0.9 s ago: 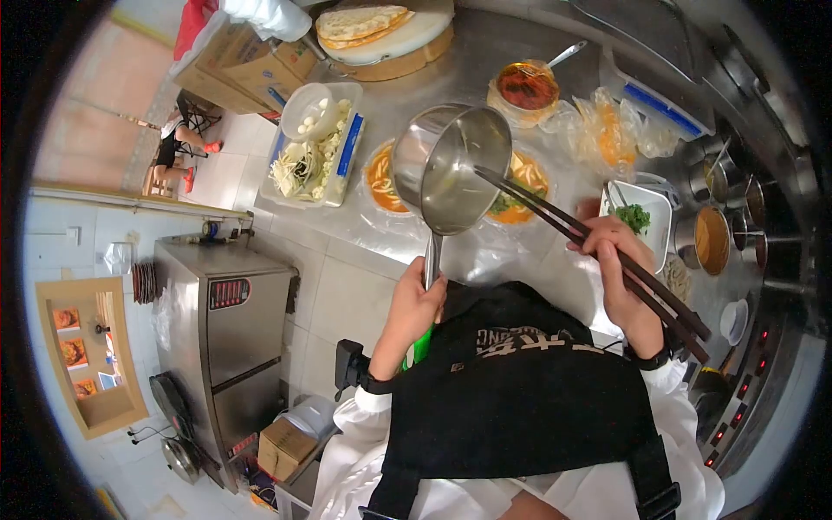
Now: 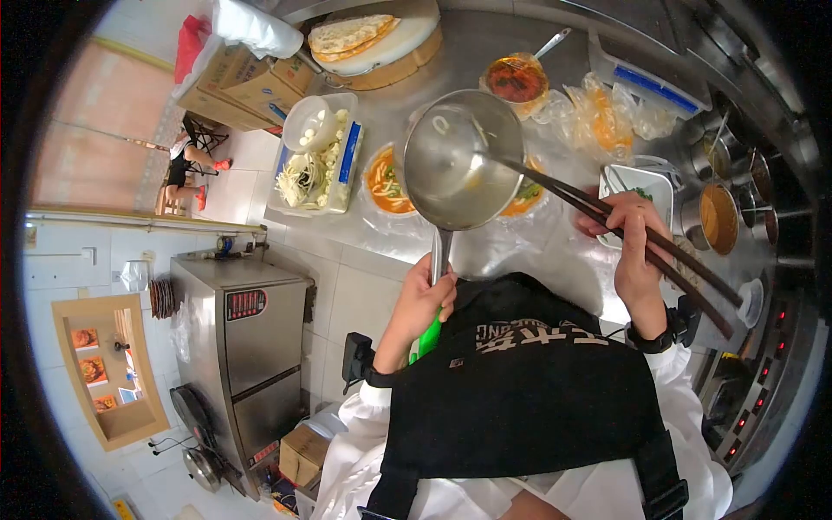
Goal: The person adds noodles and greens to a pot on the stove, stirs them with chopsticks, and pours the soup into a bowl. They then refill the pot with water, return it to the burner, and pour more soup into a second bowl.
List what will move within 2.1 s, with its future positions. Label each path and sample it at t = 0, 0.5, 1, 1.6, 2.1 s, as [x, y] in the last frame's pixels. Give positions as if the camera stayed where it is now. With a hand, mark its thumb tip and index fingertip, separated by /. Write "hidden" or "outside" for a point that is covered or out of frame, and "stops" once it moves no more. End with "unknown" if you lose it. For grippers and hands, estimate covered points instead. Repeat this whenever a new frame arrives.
steel saucepan with green handle: [463, 161] [462, 160] [475, 162] [463, 142] [452, 126]
long dark chopsticks: [616, 224] [619, 220] [606, 210] [633, 210] [631, 220]
left hand: [456, 277]/[453, 275] [462, 278]/[457, 275] [472, 281]/[466, 278] [445, 257]/[435, 251] [432, 240]/[422, 239]
right hand: [638, 216]/[612, 217] [647, 214]/[619, 218] [648, 221]/[616, 226] [656, 200]/[635, 215] [665, 214]/[638, 223]

